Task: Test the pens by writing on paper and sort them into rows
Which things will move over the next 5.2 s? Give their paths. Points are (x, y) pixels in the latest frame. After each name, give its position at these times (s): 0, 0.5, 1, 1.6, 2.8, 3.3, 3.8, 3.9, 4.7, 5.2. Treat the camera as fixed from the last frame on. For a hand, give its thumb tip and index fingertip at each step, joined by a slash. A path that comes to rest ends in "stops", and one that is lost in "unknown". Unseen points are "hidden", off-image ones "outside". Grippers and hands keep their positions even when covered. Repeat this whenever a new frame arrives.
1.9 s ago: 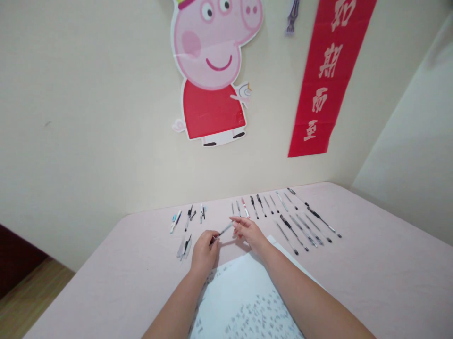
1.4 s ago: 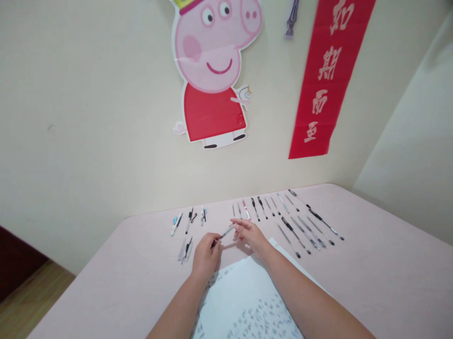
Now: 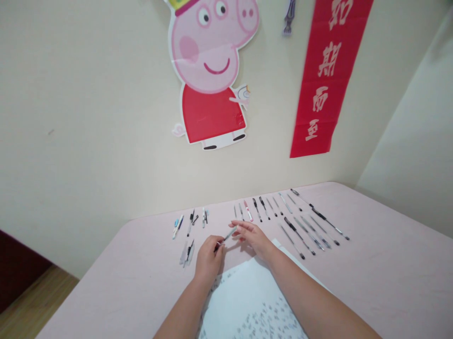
clear gray gel pen: (228, 235) (228, 236) (229, 236) (230, 236) (234, 238) (249, 223) (283, 234) (282, 238) (281, 247) (280, 246)
left hand: (222, 246)/(225, 242) (222, 247)/(226, 242) (223, 247)/(226, 243) (221, 245)/(226, 243) (234, 246)/(234, 247) (246, 281)/(248, 268) (266, 298)/(271, 278) stops
right hand: (237, 227)/(232, 224) (235, 228)/(231, 226) (236, 227)/(232, 225) (236, 226)/(231, 229) (237, 239)/(225, 225) (240, 225)/(236, 224) (265, 248)/(268, 248) (267, 252)/(268, 250) (274, 257)/(271, 258) (274, 258)/(272, 260)

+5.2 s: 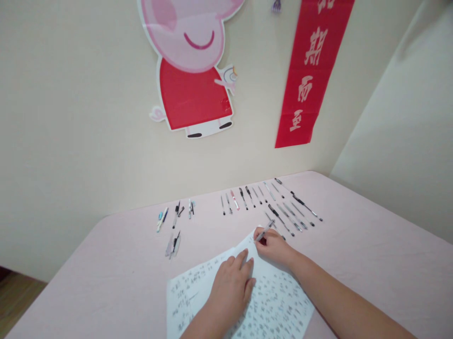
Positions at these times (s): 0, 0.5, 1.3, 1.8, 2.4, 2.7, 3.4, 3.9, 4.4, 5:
clear gray gel pen: (264, 232) (264, 231) (268, 229) (269, 245) (258, 255) (252, 259) (255, 229) (260, 219) (263, 224) (263, 224)
white paper with handwriting: (239, 296) (239, 296) (239, 296) (239, 296) (239, 296) (239, 296) (239, 296) (239, 296) (239, 286) (238, 285)
left hand: (251, 279)/(254, 260) (251, 279)/(254, 261) (251, 279)/(254, 261) (249, 275)/(254, 256) (245, 267)/(249, 253) (243, 267)/(249, 254) (233, 263)/(236, 255) (233, 269)/(235, 256) (220, 277)/(217, 266) (217, 281)/(217, 269)
right hand: (258, 243)/(257, 245) (259, 242)/(257, 243) (258, 237)/(256, 238) (255, 237)/(249, 233) (258, 243)/(244, 235) (253, 244)/(242, 236) (264, 247)/(254, 227) (271, 229)/(261, 221) (258, 239)/(252, 229) (252, 246)/(245, 238)

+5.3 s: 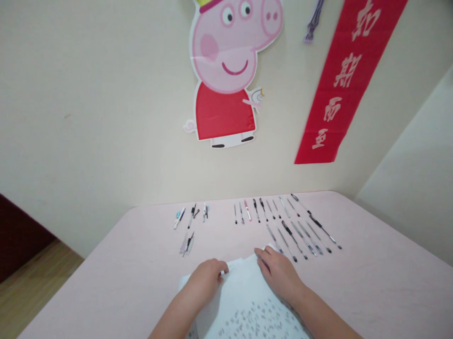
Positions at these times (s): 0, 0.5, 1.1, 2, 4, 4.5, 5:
white paper with handwriting: (242, 302) (235, 309) (230, 300) (229, 293) stops
black ink refill: hidden hidden hidden hidden hidden (226, 213) (247, 223)
clear blue pen cap: (207, 211) (207, 211) (207, 209) hidden hidden (225, 235) (225, 235)
left hand: (218, 280)/(228, 275) (202, 274)/(213, 272) (213, 224)/(212, 214) unknown
right hand: (261, 258)/(254, 251) (250, 270)/(242, 258) (231, 266)/(223, 262) (232, 265)/(223, 264) unknown

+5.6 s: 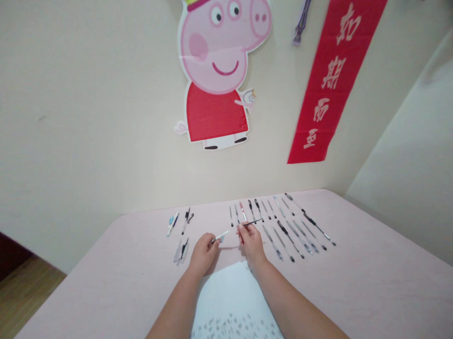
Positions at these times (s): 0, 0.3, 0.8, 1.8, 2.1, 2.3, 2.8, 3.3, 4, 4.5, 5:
white pen barrel: (220, 237) (220, 237) (223, 237) (213, 229) (214, 228) (214, 229) (216, 229) (217, 230) (223, 233) (220, 232) (218, 234)
right hand: (240, 225)/(239, 230) (239, 225)/(238, 229) (233, 230)/(230, 231) (226, 243)/(220, 240) (225, 247)/(225, 244) (226, 246)/(225, 246) (228, 247)/(226, 247) (228, 241)/(225, 243) (231, 240)/(229, 243) (225, 253)/(223, 253) (226, 246)/(223, 242)

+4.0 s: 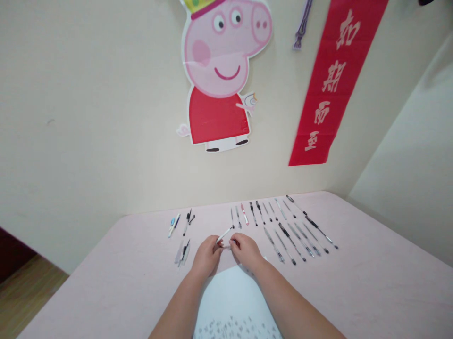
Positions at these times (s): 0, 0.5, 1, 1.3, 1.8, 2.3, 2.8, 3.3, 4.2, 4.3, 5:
small white pen tip: (231, 243) (226, 251) (229, 244) (230, 244) (234, 230) (234, 231) (233, 234) hidden hidden hidden hidden
left hand: (220, 250)/(223, 244) (217, 244)/(222, 241) (224, 243)/(223, 247) (224, 242)/(221, 250) (216, 237)/(218, 243) (217, 238)/(218, 245) stops
right hand: (232, 242)/(230, 245) (226, 255)/(224, 255) (227, 248)/(224, 244) (226, 244)/(223, 246) (234, 234)/(232, 233) (234, 232)/(234, 231) (232, 235)/(231, 235) (232, 237)/(231, 238) (231, 235)/(232, 241) stops

